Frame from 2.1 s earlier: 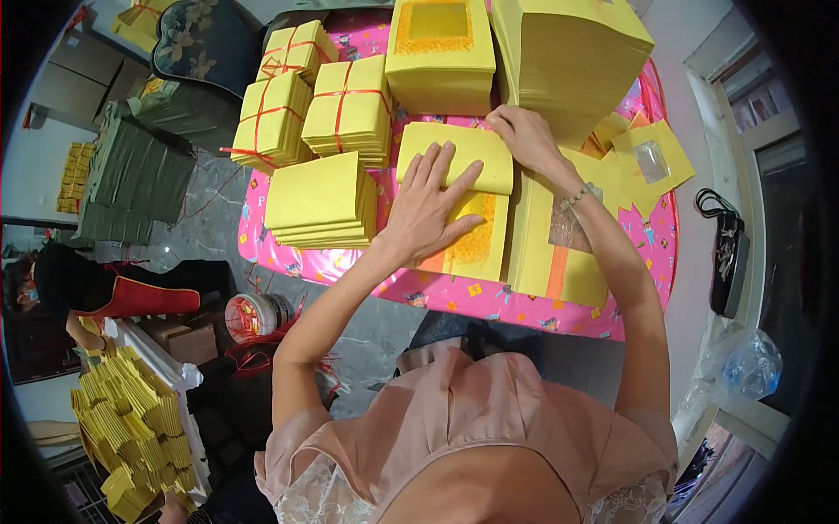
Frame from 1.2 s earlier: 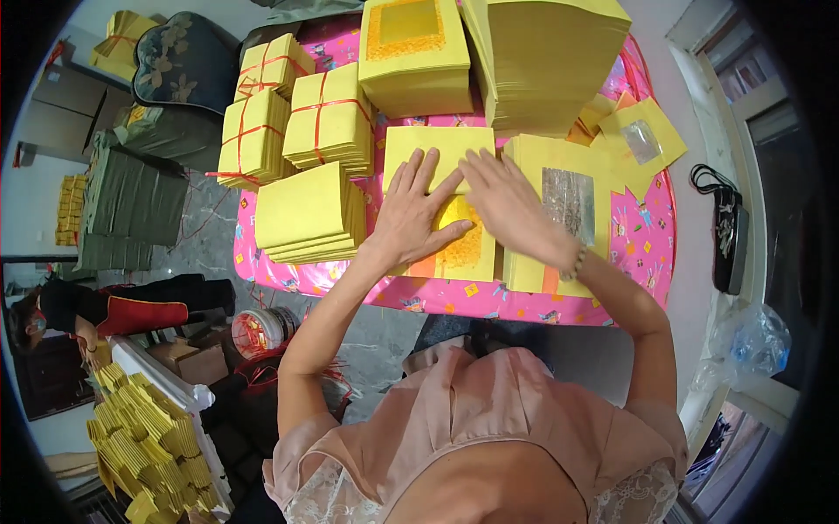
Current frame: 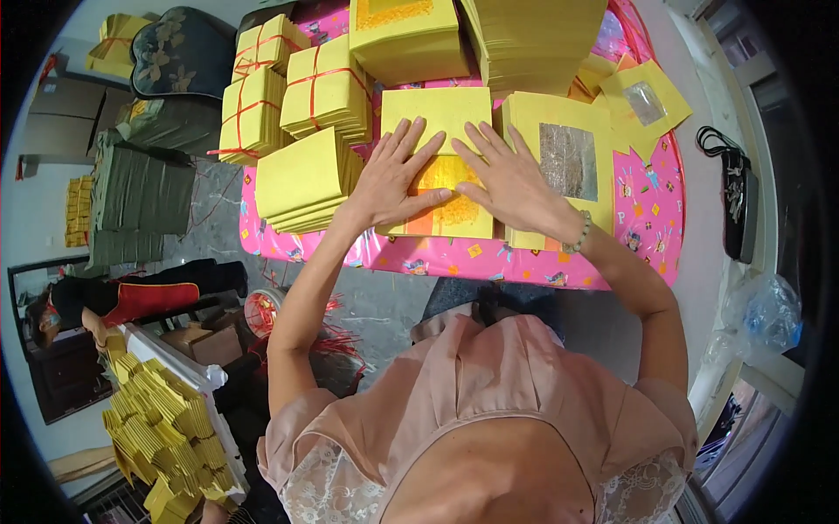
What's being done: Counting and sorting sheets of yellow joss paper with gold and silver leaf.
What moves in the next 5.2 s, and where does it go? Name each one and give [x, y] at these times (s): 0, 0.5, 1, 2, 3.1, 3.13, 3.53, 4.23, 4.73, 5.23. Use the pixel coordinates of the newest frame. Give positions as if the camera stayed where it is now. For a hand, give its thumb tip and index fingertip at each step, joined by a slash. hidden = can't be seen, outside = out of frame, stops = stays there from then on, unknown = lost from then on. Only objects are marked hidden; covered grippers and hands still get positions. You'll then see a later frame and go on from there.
batch of gold-leaf yellow joss paper: [437, 121] [432, 113] [286, 164] [314, 185] [305, 177] stops
left hand: [448, 197]/[442, 135] [438, 132]/[454, 109] [284, 190]/[285, 157] [320, 212]/[324, 182] [339, 211]/[319, 175] [339, 211]/[318, 175] [342, 209]/[316, 175] [340, 208]/[315, 176] [337, 206]/[316, 177] [305, 177]/[300, 167]
right hand: [463, 188]/[458, 138] [472, 137]/[470, 123] [436, 157]/[421, 131] [348, 196]/[351, 181] [529, 245]/[515, 225] [529, 246]/[515, 227] [528, 250]/[516, 233] unknown

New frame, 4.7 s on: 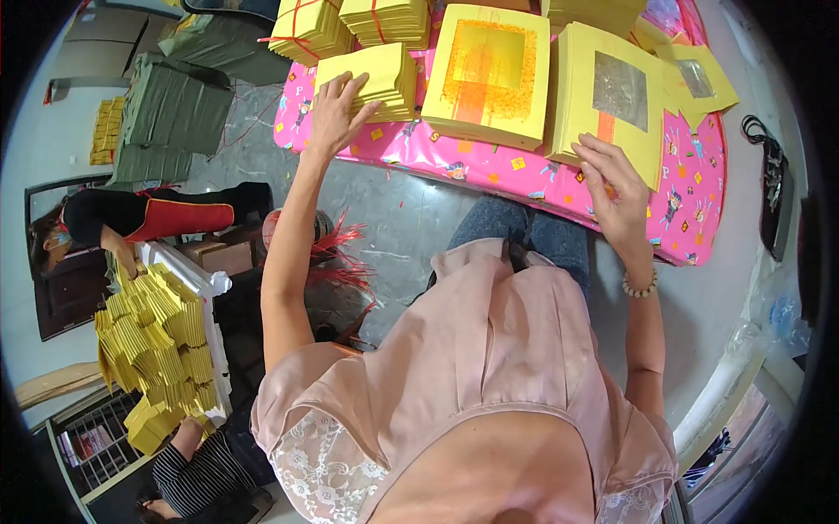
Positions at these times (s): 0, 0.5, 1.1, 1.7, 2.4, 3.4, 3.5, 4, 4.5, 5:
batch of silver-leaf yellow joss paper: [615, 98] [615, 98] [611, 101] [610, 97] [621, 71] [611, 70] [607, 74] [611, 62] stops
left hand: [379, 105]/[363, 76] [352, 71]/[348, 65] [580, 165]/[594, 131] [591, 163]/[598, 134] [609, 81]/[621, 47] [617, 132]/[633, 84] unknown
right hand: [586, 165]/[577, 146] [635, 182]/[641, 153] [636, 174]/[637, 165] [641, 163]/[638, 161] [650, 93]/[649, 89] [616, 52]/[616, 45] [615, 52]/[615, 45] [625, 99]/[629, 71] [617, 132]/[630, 90] [630, 106]/[631, 84]

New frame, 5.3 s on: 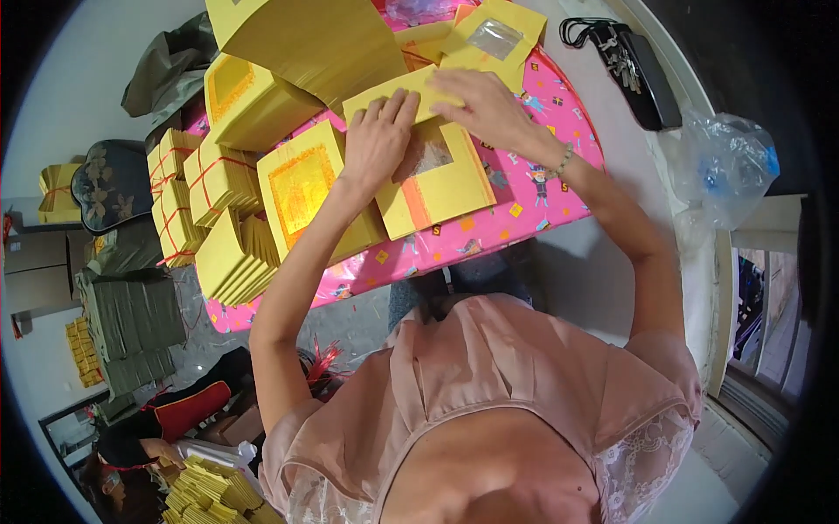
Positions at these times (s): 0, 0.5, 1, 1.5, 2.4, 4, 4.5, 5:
batch of silver-leaf yellow joss paper: [401, 101] [514, 89] [515, 134] [522, 134] stops
batch of silver-leaf yellow joss paper: [430, 161] [430, 161] [430, 161] [406, 158] [406, 155] [400, 110] [400, 110] [394, 108]
left hand: [404, 128]/[413, 95] [438, 180]/[440, 135] [431, 232]/[425, 189] [429, 234]/[423, 189] [422, 229]/[422, 197] [445, 170]/[424, 115] stops
right hand: [439, 108]/[439, 78] [555, 101]/[551, 86] [530, 138]/[530, 113] [478, 201]/[474, 188] [468, 188]/[474, 186] [424, 91]/[436, 87] [426, 91]/[441, 88] [444, 172]/[435, 121]

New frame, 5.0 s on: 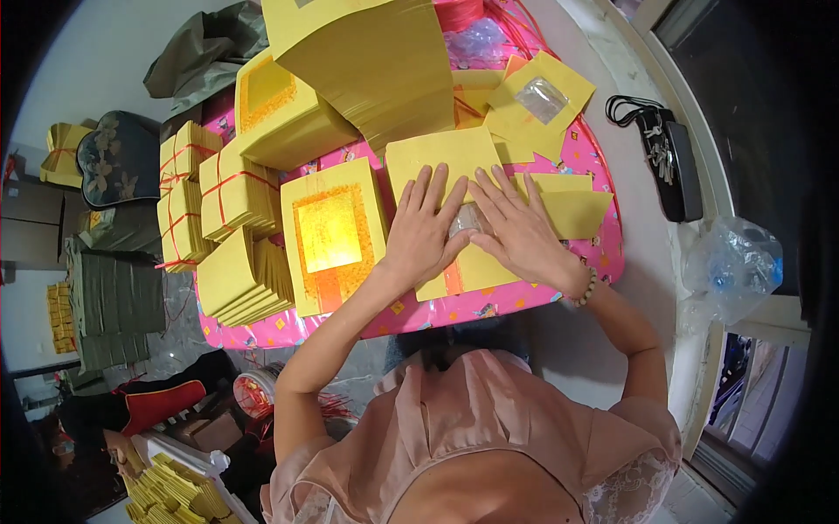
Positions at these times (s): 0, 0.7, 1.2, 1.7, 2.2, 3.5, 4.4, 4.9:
batch of silver-leaf yellow joss paper: [444, 166] [443, 165] [455, 132] [616, 210] [554, 208] [550, 205] [563, 222] [563, 222]
batch of yellow joss paper with torn silver leaf: [464, 228] [464, 228] [464, 228] [464, 228] [464, 228] [464, 228] [464, 228] [451, 217]
left hand: [473, 233]/[463, 178] [460, 212]/[458, 167] [432, 165]/[456, 132] [553, 314]/[589, 298] [563, 271]/[550, 233] [555, 271]/[546, 229] [528, 312]/[543, 284] [455, 292]/[457, 254]
right hand: [476, 235]/[476, 181] [473, 209]/[467, 171] [500, 152]/[508, 123] [643, 223]/[635, 198] [583, 210]/[578, 195] [554, 224]/[565, 187] [540, 246]/[540, 205] [512, 271]/[503, 252]

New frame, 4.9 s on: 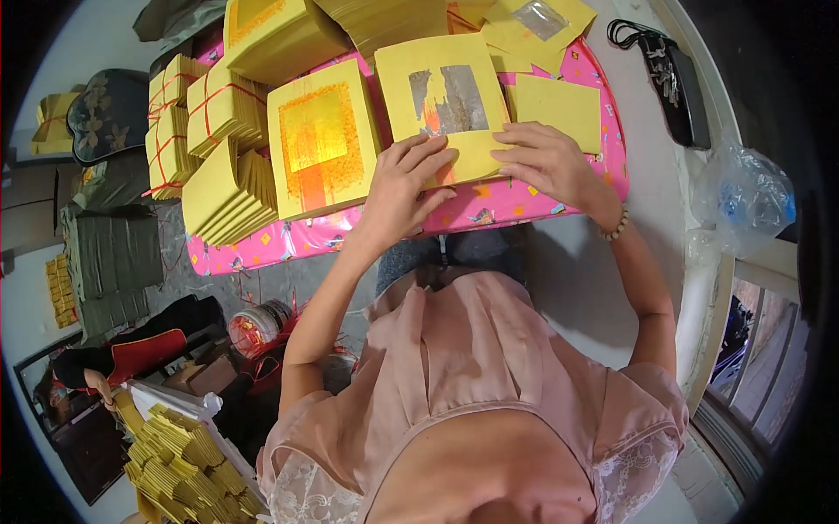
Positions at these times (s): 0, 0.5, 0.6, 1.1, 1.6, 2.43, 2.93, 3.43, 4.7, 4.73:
batch of yellow joss paper with torn silver leaf: [443, 107] [444, 106] [443, 105] [442, 105] [444, 105] [444, 100] [443, 100] [444, 90] stops
left hand: [449, 193]/[450, 151] [448, 189]/[449, 151] [447, 188]/[450, 150] [447, 189]/[450, 152] [451, 186]/[451, 151] [439, 164]/[455, 140] [442, 168]/[456, 139] [433, 144]/[441, 122] [440, 139]/[445, 119] [440, 138]/[445, 118]
right hand: [510, 174]/[500, 152] [506, 156]/[502, 154] [505, 156]/[502, 154] [504, 156]/[503, 155] [503, 152]/[502, 153] [512, 158]/[495, 129] [514, 149]/[495, 128] [526, 141]/[529, 118] [493, 128]/[489, 86] [494, 127]/[489, 87]

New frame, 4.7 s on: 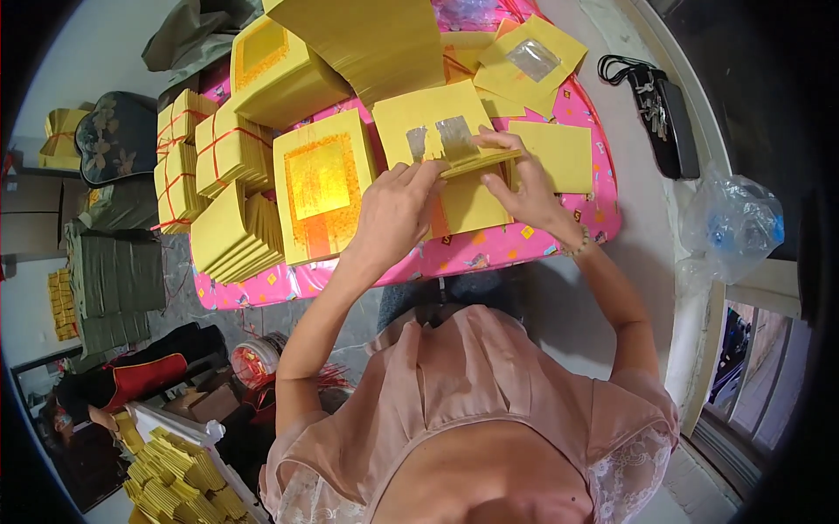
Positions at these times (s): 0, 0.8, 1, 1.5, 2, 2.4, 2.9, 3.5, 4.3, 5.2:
batch of yellow joss paper with torn silver leaf: [439, 138] [437, 124] [436, 123] [435, 124] [435, 125] [429, 122] [427, 121] [429, 111] [439, 130] [428, 128]
left hand: [436, 191]/[440, 172] [458, 185]/[461, 135] [468, 183]/[453, 125] [468, 182]/[450, 124] [473, 186]/[449, 126] [469, 185]/[446, 127] [459, 180]/[446, 127] [439, 143]/[436, 113] [418, 129]/[408, 106] [406, 130]/[403, 104]
right hand: [488, 177]/[482, 138] [463, 103]/[472, 100] [457, 99]/[475, 96] [453, 99]/[477, 96] [454, 98]/[473, 91] [471, 169]/[463, 124] [462, 193]/[462, 136] [483, 143]/[482, 142] [487, 138]/[490, 96] [506, 142]/[506, 83]

